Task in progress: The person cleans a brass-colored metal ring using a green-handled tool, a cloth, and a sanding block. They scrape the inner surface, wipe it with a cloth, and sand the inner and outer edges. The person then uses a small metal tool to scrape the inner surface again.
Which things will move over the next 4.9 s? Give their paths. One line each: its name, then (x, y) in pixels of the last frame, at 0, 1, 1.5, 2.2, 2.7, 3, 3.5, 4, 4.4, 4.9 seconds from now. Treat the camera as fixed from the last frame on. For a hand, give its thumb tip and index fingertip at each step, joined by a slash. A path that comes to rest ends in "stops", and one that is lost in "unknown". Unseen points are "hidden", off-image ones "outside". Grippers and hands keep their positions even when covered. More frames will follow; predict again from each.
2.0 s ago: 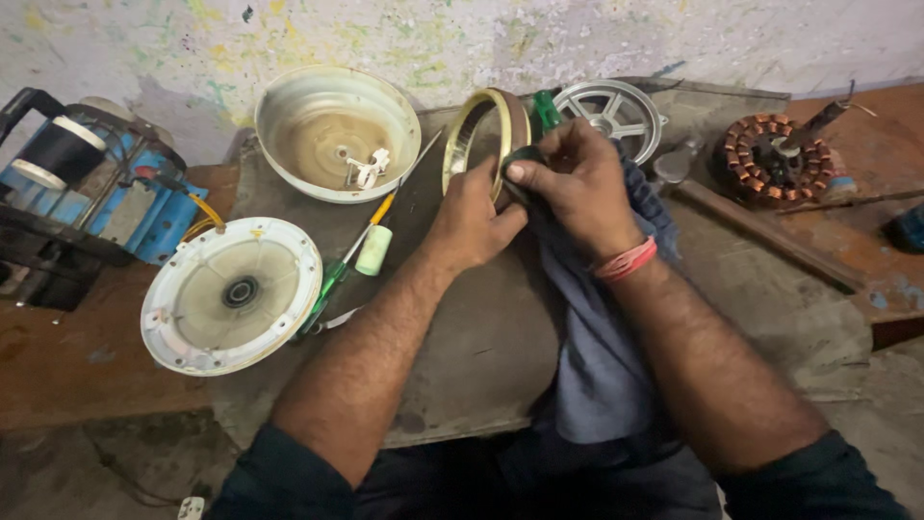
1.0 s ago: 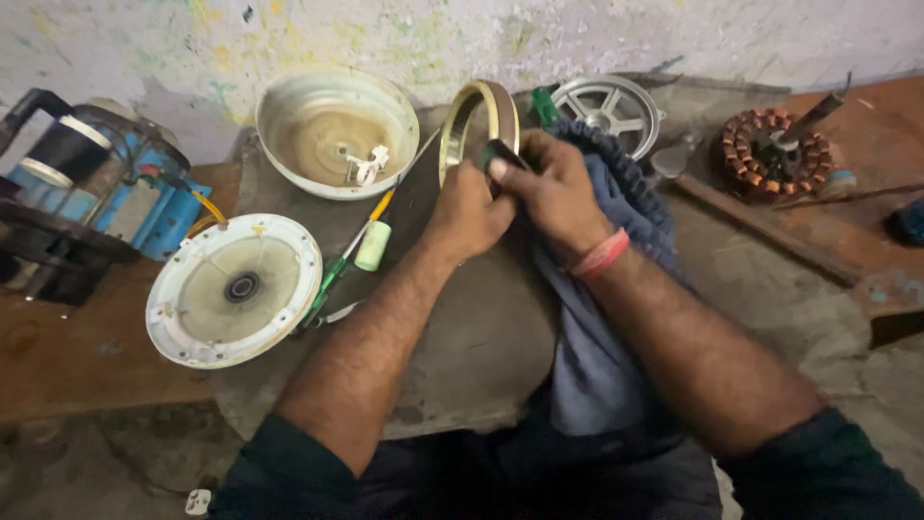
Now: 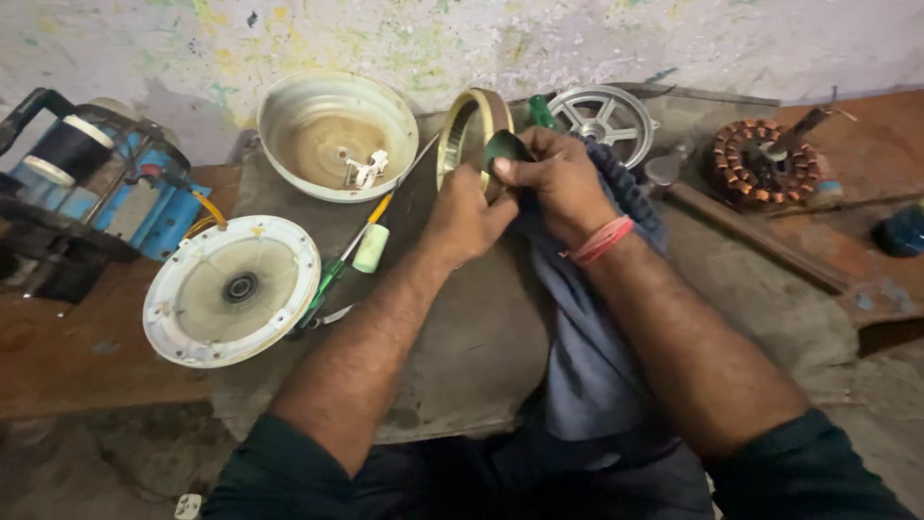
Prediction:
dark green sandpaper strip: (504, 150) (503, 148) (509, 98) (514, 109) (504, 108) (509, 106) (494, 124) (494, 135) (528, 86) (527, 86)
left hand: (515, 196)/(497, 182) (507, 193)/(498, 187) (516, 200)/(507, 184) (513, 202)/(518, 169) (510, 196)/(512, 171) (512, 198)/(512, 178) (513, 201)/(520, 175) stops
right hand: (500, 161)/(501, 154) (506, 161)/(525, 157) (514, 120)/(508, 146) (506, 128)/(507, 153) (500, 133)/(503, 154) (504, 140)/(502, 152) (508, 148)/(503, 151) (511, 152)/(504, 152) (515, 114)/(501, 143) (518, 105)/(504, 134)

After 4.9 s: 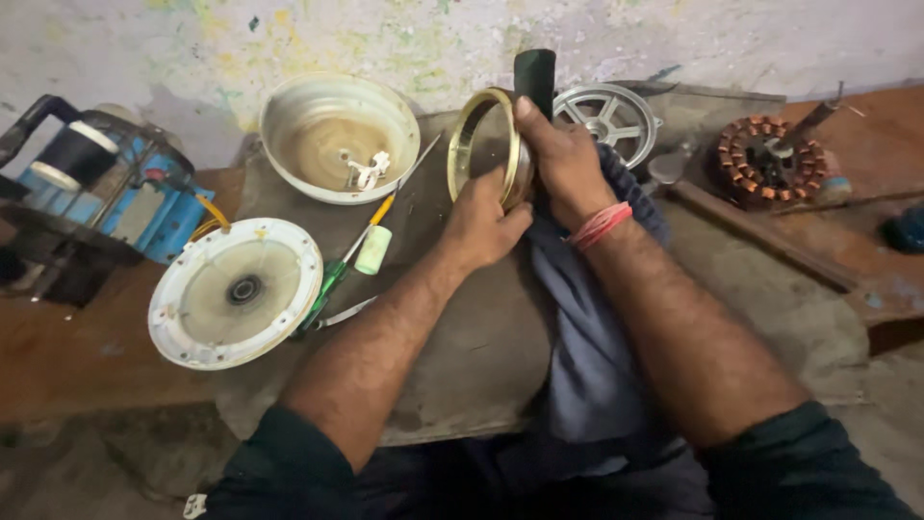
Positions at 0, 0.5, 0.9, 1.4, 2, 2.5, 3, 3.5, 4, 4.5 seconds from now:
brass-colored metal rotor ring: (487, 149) (493, 145) (484, 143) (487, 146) (497, 128) (492, 136) (500, 137) (495, 133) (497, 134) (494, 141)
dark green sandpaper strip: (534, 87) (546, 80) (532, 90) (534, 87) (502, 158) (524, 116) (573, 80) (520, 167) (523, 168) (518, 154)
right hand: (525, 105)/(511, 134) (529, 105)/(514, 136) (524, 107)/(515, 137) (527, 111)/(511, 134) (512, 168)/(503, 144) (521, 139)/(511, 144) (578, 99)/(548, 130) (536, 158)/(548, 160) (527, 158)/(544, 151) (524, 116)/(515, 141)

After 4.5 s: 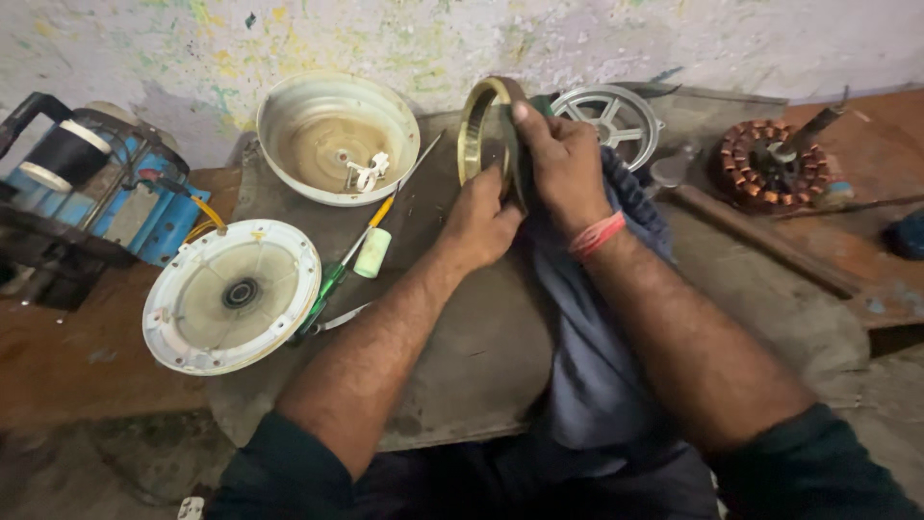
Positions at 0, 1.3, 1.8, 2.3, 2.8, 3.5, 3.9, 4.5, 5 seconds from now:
brass-colored metal rotor ring: (495, 140) (504, 132) (507, 134) (509, 135) (509, 137) (510, 124) stops
dark green sandpaper strip: (520, 153) (537, 186) (546, 186) (547, 179) (538, 155) (529, 203) (528, 161) (518, 190) (511, 175)
left hand: (522, 201)/(527, 173) (518, 201)/(529, 165) (525, 207)/(543, 162) (534, 213)/(546, 168) (539, 214)/(535, 190) (517, 203)/(527, 172) (540, 204)/(534, 192) (532, 204)/(533, 178) (535, 199)/(532, 170)
right hand: (526, 114)/(517, 140) (533, 134)/(523, 142) (542, 130)/(530, 142) (546, 130)/(533, 143) (548, 105)/(532, 137) (520, 166)/(519, 153) (533, 115)/(523, 142) (523, 138)/(521, 154) (529, 134)/(530, 154)

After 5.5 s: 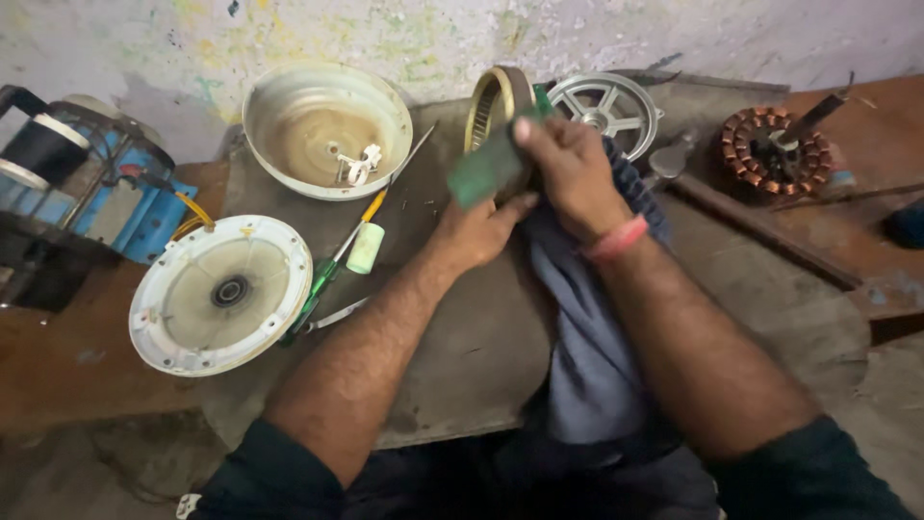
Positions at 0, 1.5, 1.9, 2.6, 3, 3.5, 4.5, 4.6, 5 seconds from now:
dark green sandpaper strip: (491, 165) (493, 74) (502, 69) (587, 56) (549, 91) (605, 102) (572, 97) (560, 138) (566, 101)
left hand: (532, 197)/(528, 164) (535, 200)/(536, 176) (538, 201)/(532, 181) (518, 184)/(509, 171) (488, 158)/(504, 166) (515, 188)/(519, 165) (528, 195)/(525, 161) (518, 194)/(515, 163) (525, 195)/(518, 167)
right hand: (515, 131)/(514, 158) (532, 107)/(522, 139) (534, 96)/(525, 144) (582, 105)/(567, 132) (574, 126)/(587, 112) (556, 136)/(557, 122) (523, 121)/(521, 132) (512, 153)/(516, 146) (521, 120)/(518, 126)

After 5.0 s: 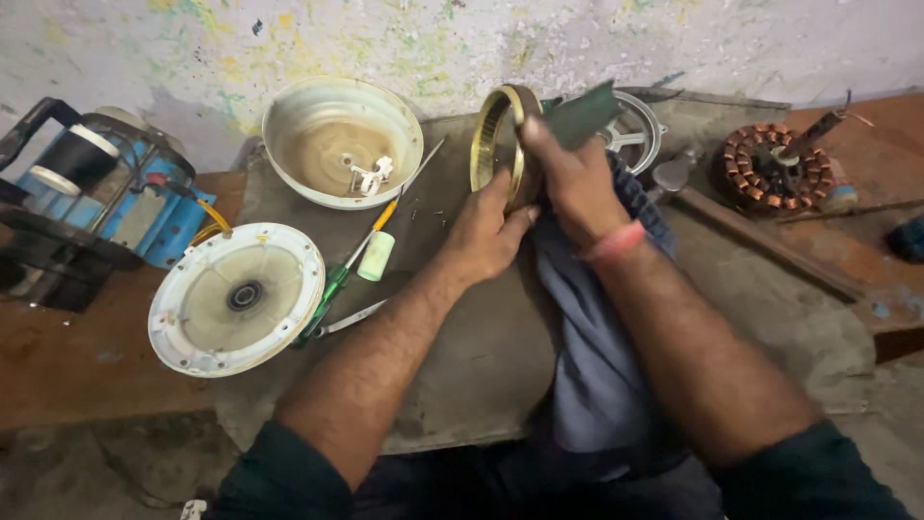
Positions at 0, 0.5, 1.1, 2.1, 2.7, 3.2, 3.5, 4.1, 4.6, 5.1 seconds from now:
dark green sandpaper strip: (576, 118) (576, 110) (579, 114) (579, 103) (579, 130) (586, 114) (592, 103) (585, 100) (584, 95) (605, 114)
left hand: (534, 208)/(528, 180) (534, 210)/(528, 183) (534, 211)/(526, 181) (535, 212)/(527, 182) (536, 211)/(537, 168) (538, 214)/(535, 181) (545, 208)/(540, 184) (548, 215)/(542, 174) (547, 215)/(543, 176) (548, 224)/(541, 192)
right hand: (533, 136)/(529, 142) (532, 130)/(527, 143) (535, 137)/(526, 143) (539, 116)/(526, 139) (532, 146)/(531, 154) (537, 127)/(528, 136) (539, 118)/(532, 136) (541, 103)/(531, 130) (548, 103)/(537, 126) (554, 115)/(539, 122)

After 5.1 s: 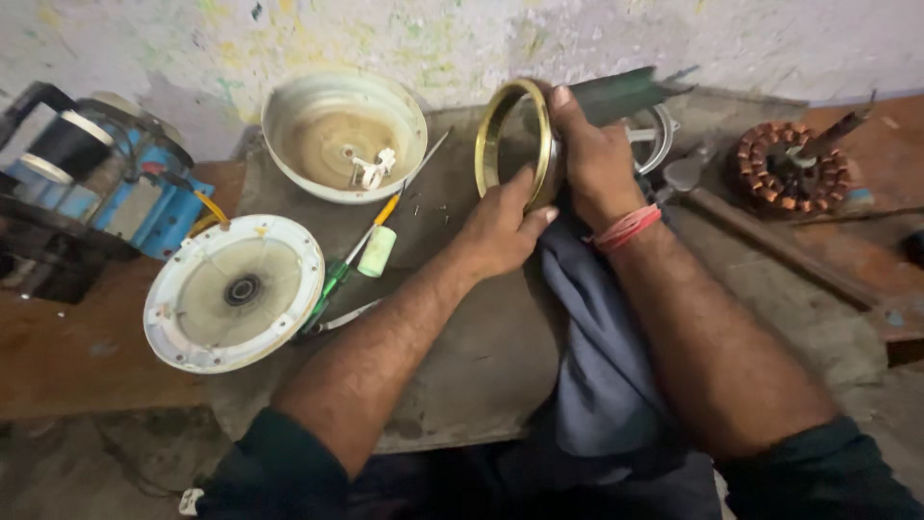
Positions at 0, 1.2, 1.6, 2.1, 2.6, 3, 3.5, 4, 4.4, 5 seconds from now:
brass-colored metal rotor ring: (517, 143) (511, 129) (513, 129) (509, 122) (510, 118) (512, 117) (509, 120) (505, 124) (512, 134) (516, 137)
dark green sandpaper strip: (609, 98) (588, 94) (595, 81) (593, 79) (591, 92) (569, 136) (575, 135) (582, 110) (588, 78) (586, 94)
left hand: (549, 212)/(542, 180) (532, 194)/(519, 178) (538, 189)/(526, 166) (536, 188)/(525, 158) (529, 185)/(516, 140) (516, 188)/(513, 149) (528, 188)/(519, 153) (528, 186)/(522, 151) (539, 199)/(521, 156) (540, 204)/(528, 177)
right hand: (556, 99)/(541, 106) (533, 115)/(529, 131) (533, 90)/(533, 123) (539, 89)/(535, 100) (524, 112)/(537, 143) (508, 165)/(516, 140) (523, 142)/(526, 139) (522, 120)/(522, 130) (542, 77)/(527, 94) (552, 84)/(534, 96)

